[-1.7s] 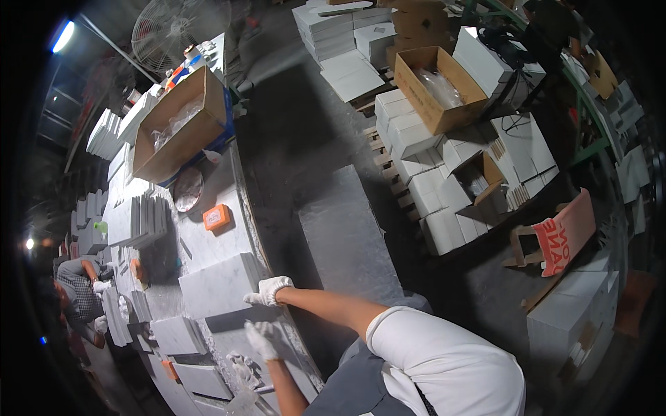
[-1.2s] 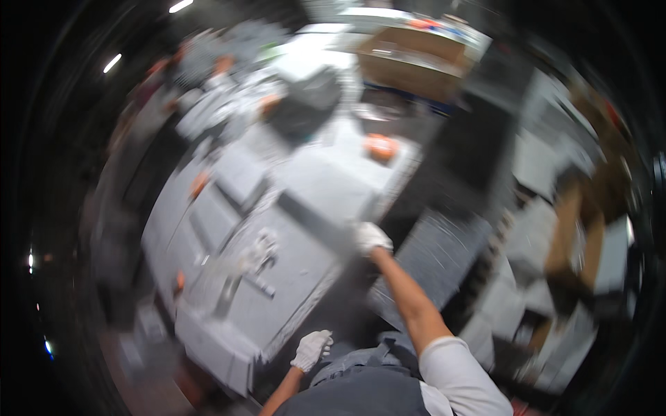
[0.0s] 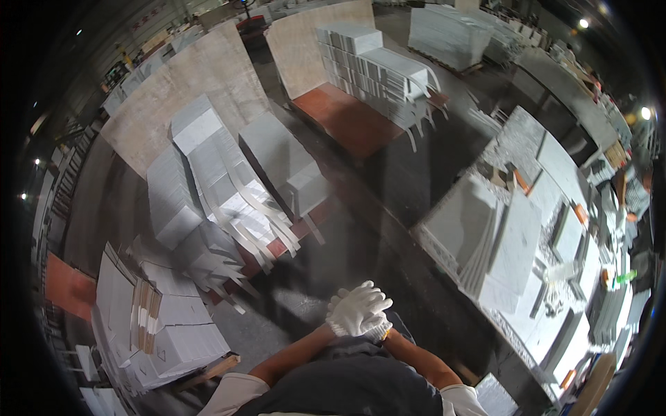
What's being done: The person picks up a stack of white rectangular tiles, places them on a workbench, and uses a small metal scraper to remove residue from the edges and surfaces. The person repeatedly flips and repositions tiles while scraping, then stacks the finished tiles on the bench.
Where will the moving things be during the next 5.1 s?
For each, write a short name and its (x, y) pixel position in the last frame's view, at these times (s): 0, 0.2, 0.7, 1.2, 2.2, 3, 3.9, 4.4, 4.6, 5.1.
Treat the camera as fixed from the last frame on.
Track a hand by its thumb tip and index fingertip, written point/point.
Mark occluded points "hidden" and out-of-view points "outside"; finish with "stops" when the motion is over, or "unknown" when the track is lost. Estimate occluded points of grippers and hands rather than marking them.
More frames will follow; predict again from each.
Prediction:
left hand: (382, 317)/(389, 299) (361, 263)/(357, 257) (283, 251)/(278, 253) (296, 183)/(297, 180) (353, 141)/(348, 150) (386, 73)/(384, 80) (350, 46)/(342, 52) (347, 41)/(345, 45) stops
right hand: (344, 319)/(339, 309) (355, 271)/(347, 267) (427, 200)/(417, 207) (426, 215)/(420, 221) (418, 111)/(417, 112) (425, 72)/(422, 77) (378, 35)/(380, 38) (372, 33)/(375, 37) stops

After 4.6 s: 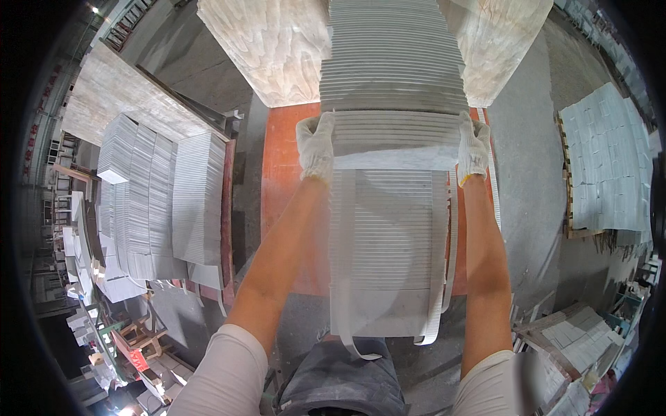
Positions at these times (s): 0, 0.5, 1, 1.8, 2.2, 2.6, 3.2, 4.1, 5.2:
stack of white marble tiles: (395, 137) (397, 141) (396, 145) (401, 166) (395, 173) (397, 171) (395, 202) (346, 379) (260, 405)
left hand: (328, 113)/(322, 120) (327, 117)/(324, 120) (323, 120)/(324, 121) (328, 158)/(329, 158) (302, 149)/(330, 148) (307, 145)/(334, 147) (308, 179)/(327, 183) (273, 374)/(293, 368) (232, 415)/(244, 405)
right hand: (461, 113)/(465, 125) (464, 117)/(465, 122) (463, 123)/(464, 123) (469, 135)/(467, 135) (476, 155)/(475, 154) (483, 164)/(468, 153) (476, 187)/(470, 180) (413, 341)/(402, 340) (253, 373)/(273, 344)

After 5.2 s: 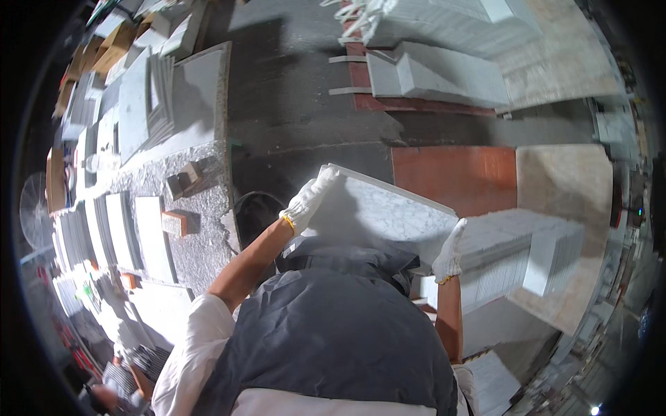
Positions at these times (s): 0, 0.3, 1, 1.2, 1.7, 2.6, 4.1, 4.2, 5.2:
stack of white marble tiles: (377, 216) (366, 172) (331, 46) (315, 21) outside (162, 19) (103, 124) (103, 125) (93, 124)
left hand: (329, 171)/(334, 180) (306, 140)/(317, 154) (286, 28)/(295, 46) (271, 8)/(277, 21) outside (138, 46)/(156, 52) (141, 116)/(139, 122) (141, 117)/(139, 123) (122, 108)/(129, 123)
right hand: (460, 224)/(461, 225) (453, 165)/(452, 168) (401, 25)/(402, 32) (385, 1)/(387, 8) outside outside/(180, 4) (92, 139)/(97, 144) (93, 142)/(99, 146) (82, 147)/(94, 155)

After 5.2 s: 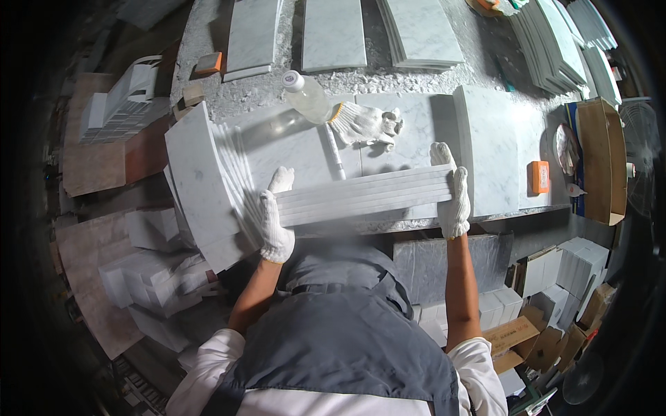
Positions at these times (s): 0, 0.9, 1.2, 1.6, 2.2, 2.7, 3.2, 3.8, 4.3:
stack of white marble tiles: (364, 196) (357, 192) (351, 188) (399, 251) (459, 208) (483, 144) (484, 147) (492, 138) (492, 138)
left hand: (261, 196)/(280, 175) (255, 191)/(280, 181) (251, 179)/(266, 168) (341, 177)/(356, 188) (489, 143)/(467, 141) (510, 77)/(493, 79) (509, 81)/(471, 76) (478, 258)/(503, 243) (399, 273)/(382, 267)
right hand: (464, 169)/(440, 150) (452, 169)/(422, 162) (442, 183)/(425, 176) (453, 270)/(442, 262) (478, 260)/(474, 239) (504, 194)/(494, 177) (513, 207)/(486, 198) (464, 279)/(448, 262) (438, 270)/(424, 271)

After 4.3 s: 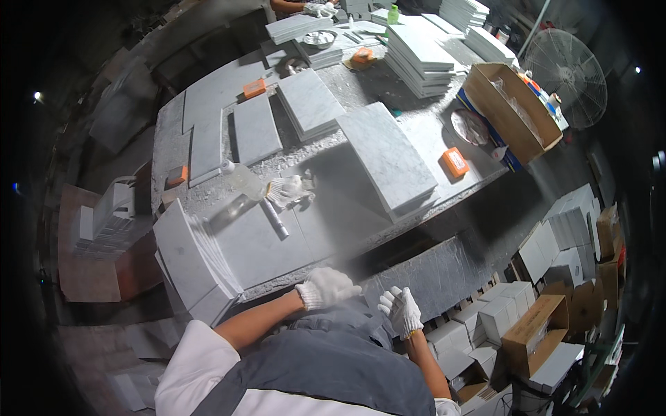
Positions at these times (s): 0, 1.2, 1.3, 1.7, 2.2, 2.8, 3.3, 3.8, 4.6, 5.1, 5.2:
single white marble tile: (387, 154) (387, 154) (387, 154) (387, 154) (387, 154) (387, 154) (384, 152) (381, 158) (367, 170) (365, 166) (362, 173)
left hand: (356, 291)/(342, 293) (231, 277)/(224, 261) (229, 277)/(223, 263) (224, 281)/(218, 268) (270, 252)/(262, 233) (376, 192)/(356, 178) (372, 180)/(353, 175) (363, 182)/(353, 181) (357, 167)/(336, 181) (362, 167)/(359, 171) (359, 173)/(357, 175)
right hand: (405, 286)/(392, 292) (373, 169)/(383, 152) (372, 163)/(380, 148) (364, 129)/(371, 116) (360, 188)/(346, 171) (432, 178)/(426, 168) (433, 186)/(425, 177) (442, 171)/(432, 167) (411, 195)/(411, 176) (417, 192)/(412, 178) (417, 191)/(412, 177)

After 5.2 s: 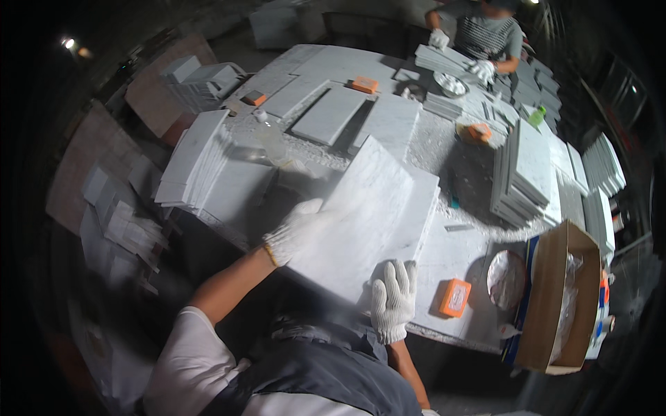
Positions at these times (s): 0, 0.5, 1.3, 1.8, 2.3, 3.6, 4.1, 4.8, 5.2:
single white marble tile: (352, 218) (184, 161) (193, 149) stops
left hand: (339, 212)/(340, 214) (170, 165)/(171, 168) (174, 149)/(170, 152) (272, 223)/(275, 213) (384, 306)/(408, 287) (444, 197)/(447, 176) (426, 157)/(423, 142) (396, 297)/(418, 270) (361, 353)/(362, 346)
right hand: (379, 283)/(391, 267) (393, 273)/(397, 262) (405, 274)/(405, 265) (392, 269)/(390, 267) (429, 306)/(432, 292) (420, 289)/(425, 280) (417, 284)/(424, 275) (421, 283)/(426, 274) (423, 282)/(428, 274)

